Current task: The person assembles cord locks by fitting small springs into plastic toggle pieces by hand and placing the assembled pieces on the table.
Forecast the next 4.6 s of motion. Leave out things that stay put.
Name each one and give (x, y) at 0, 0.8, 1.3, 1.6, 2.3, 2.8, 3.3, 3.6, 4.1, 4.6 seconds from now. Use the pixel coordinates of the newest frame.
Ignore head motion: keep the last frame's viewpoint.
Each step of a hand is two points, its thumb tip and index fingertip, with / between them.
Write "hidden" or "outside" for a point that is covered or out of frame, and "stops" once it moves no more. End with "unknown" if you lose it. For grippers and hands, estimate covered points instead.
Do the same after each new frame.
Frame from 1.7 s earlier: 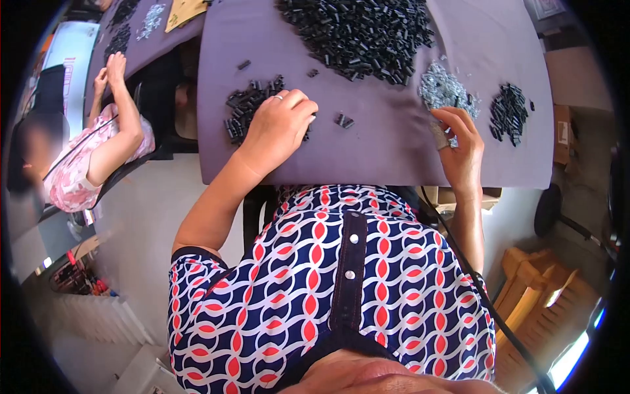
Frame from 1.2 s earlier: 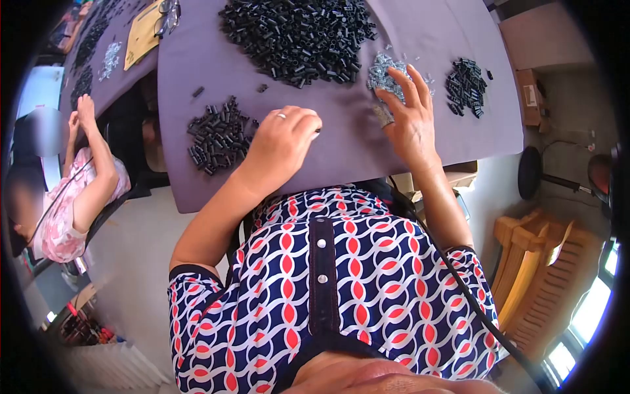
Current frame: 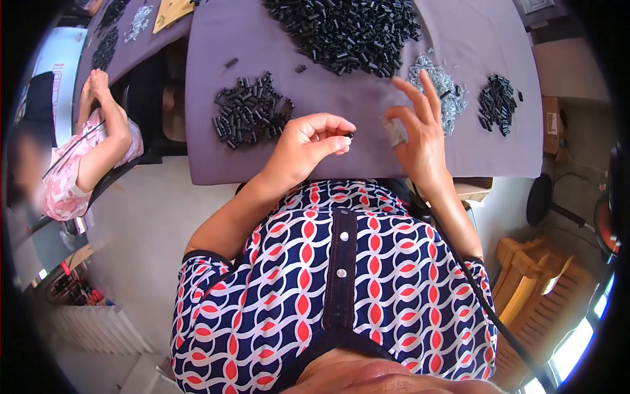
black cord lock barrel: (348, 135) (356, 159) (354, 160) (352, 161) (349, 162) (355, 141) (357, 134) (357, 140) (356, 137) (364, 124)
black cord lock plunger: (300, 69) (300, 69) (300, 69) (300, 69) hidden hidden (369, 139) (371, 136) (360, 136) (369, 120)
left hand: (345, 142)/(352, 131) (350, 166)/(356, 148) (349, 169)/(356, 153) (348, 178)/(352, 161) (346, 173)/(348, 161) (353, 147)/(355, 138) (355, 140)/(360, 132) (354, 145)/(359, 138) (355, 142)/(358, 135) (361, 130)/(364, 126)
right hand: (397, 129)/(391, 118) (377, 164)/(363, 154) (361, 169)/(362, 157) (355, 168)/(356, 156) (314, 89)/(308, 83) (369, 129)/(358, 120) (378, 142)/(372, 132) (378, 139)/(374, 122) (368, 140)/(362, 128) (377, 131)/(378, 94)

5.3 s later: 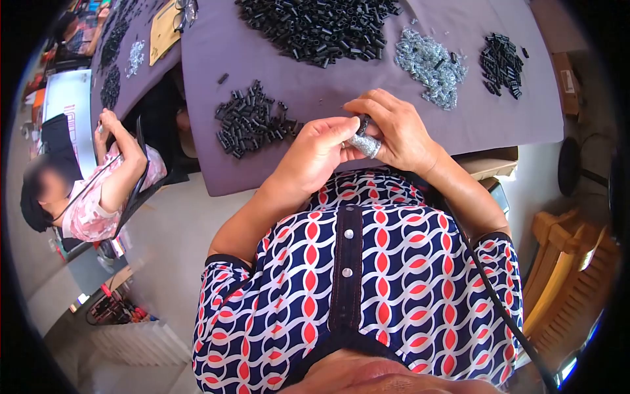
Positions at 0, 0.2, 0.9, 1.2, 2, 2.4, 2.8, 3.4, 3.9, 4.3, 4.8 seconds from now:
black cord lock barrel: (361, 126) (367, 136) (303, 128) (303, 128) (303, 128) (303, 128) (303, 128) hidden hidden hidden hidden
left hand: (350, 121)/(365, 123) (358, 131)/(376, 134) (299, 94)/(295, 73) (316, 86)/(312, 66) (259, 90)/(242, 87) (267, 94)/(255, 86) (254, 85)/(248, 79) (315, 130)/(307, 119) (299, 123)/(300, 116) (285, 116)/(288, 107) (284, 113)/(285, 104)
right hand: (359, 137)/(353, 106) (355, 149)/(348, 114) (417, 77)/(421, 46) (454, 77)/(458, 46) (420, 101)/(407, 72) (410, 92)/(398, 70) (410, 87)/(400, 64) (399, 134)/(389, 105) outside outside (401, 367)/outside

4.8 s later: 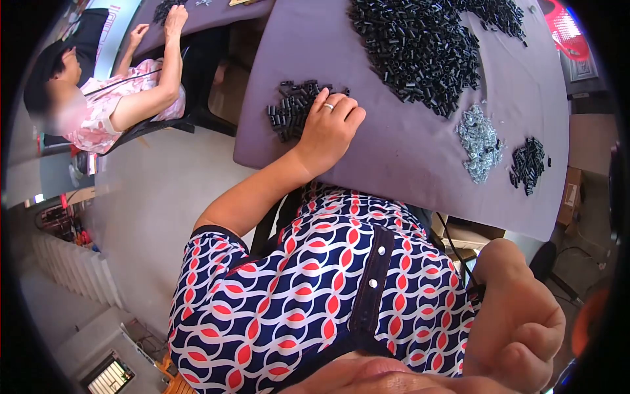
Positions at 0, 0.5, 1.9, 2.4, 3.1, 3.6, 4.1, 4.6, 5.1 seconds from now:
black plastic toggle piece: hidden hidden (288, 70) (348, 141) (379, 127) (377, 131) (376, 134) hidden hidden
black plastic toggle piece: hidden hidden hidden hidden (292, 82) (353, 119) (361, 125) hidden hidden
left hand: (353, 121)/(359, 115) (332, 192)/(320, 214) (287, 76)/(288, 71) (306, 118)/(316, 100) (288, 82)/(288, 77) (353, 125)/(356, 116) (360, 113)/(368, 110) (334, 116)/(337, 98) (304, 88)/(302, 74)
right hand: (466, 353)/(503, 370) (447, 194)/(454, 174) (432, 154)/(425, 134) (353, 150)/(346, 131) (382, 138)/(379, 123) (372, 114)/(360, 110) (392, 119)/(372, 123) (443, 158)/(428, 146) (521, 164)/(519, 149)

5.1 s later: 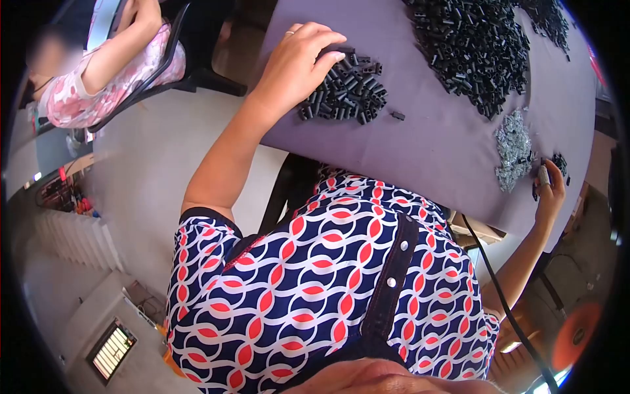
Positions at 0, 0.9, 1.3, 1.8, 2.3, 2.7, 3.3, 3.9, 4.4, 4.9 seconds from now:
black plastic toggle piece: hidden (347, 43) (347, 43) (347, 43) (347, 39) (399, 83) (463, 162) (485, 157) stops
left hand: (341, 58)/(339, 40) (337, 97)/(342, 45) (323, 70)/(330, 37) (345, 90)/(347, 35) (350, 43)/(348, 31) (385, 71)/(380, 61) (415, 158)/(429, 125) (343, 39)/(346, 21) (343, 59)/(346, 26) (327, 63)/(320, 20)
right hand: (543, 175)/(545, 160) (519, 182)/(523, 173) (501, 178)/(503, 166) (498, 178)/(500, 161) (495, 177)/(497, 160) (488, 180)/(493, 163) (457, 167)/(462, 155) (481, 163)/(488, 153) stops

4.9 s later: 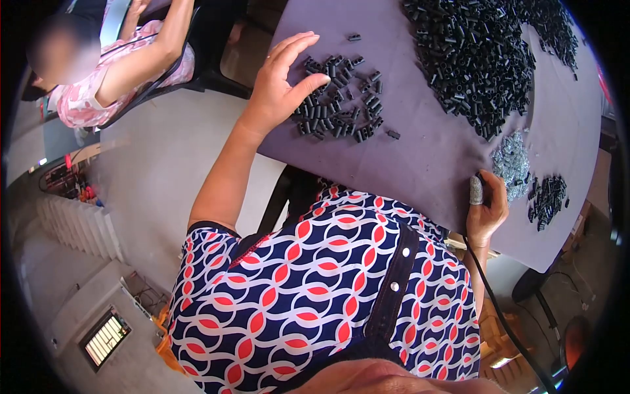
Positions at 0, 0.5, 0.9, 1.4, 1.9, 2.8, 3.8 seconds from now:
black plastic toggle piece: (478, 175) (479, 177) (479, 176) (479, 176) (479, 175) (479, 177) (525, 178)
left hand: (326, 81)/(320, 39) (341, 79)/(343, 73) (350, 82)/(351, 73) (380, 97)/(373, 58) (389, 134)/(393, 126) (379, 87)/(374, 81) (487, 365)/(497, 353)
right hand: (473, 181)/(482, 173) (475, 182)/(483, 174) (476, 185)/(484, 174) (474, 184)/(483, 174) (474, 182)/(484, 174) (474, 184)/(483, 174) (528, 190)/(530, 173)

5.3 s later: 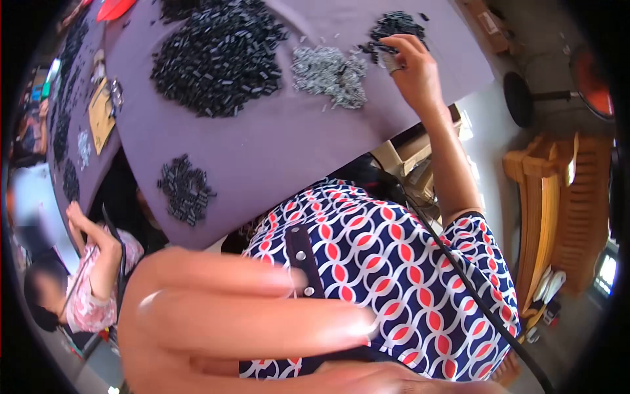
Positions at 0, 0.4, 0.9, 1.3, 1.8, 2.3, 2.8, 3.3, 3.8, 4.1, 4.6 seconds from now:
black cord lock barrel: hidden hidden hidden (282, 83) (285, 88) (284, 137) (279, 137) (275, 134) (284, 136) (286, 149) (280, 151)
left hand: outside (284, 218)/(274, 185) (268, 85)/(271, 83) (270, 88)/(269, 87) (282, 93)/(277, 88) (283, 144)/(284, 137) (278, 146)/(281, 138) (269, 135)/(274, 129) (277, 139)/(283, 133) (291, 157)/(293, 150) (283, 153)/(281, 150)
right hand: (397, 65)/(383, 42) (372, 83)/(363, 69) (327, 117)/(321, 110) (338, 115)/(321, 104) (343, 115)/(330, 105) (295, 137)/(285, 131) (292, 143)/(281, 134) (299, 132)/(288, 124) (294, 138)/(285, 128) (293, 149)/(282, 142) (298, 153)/(275, 146)

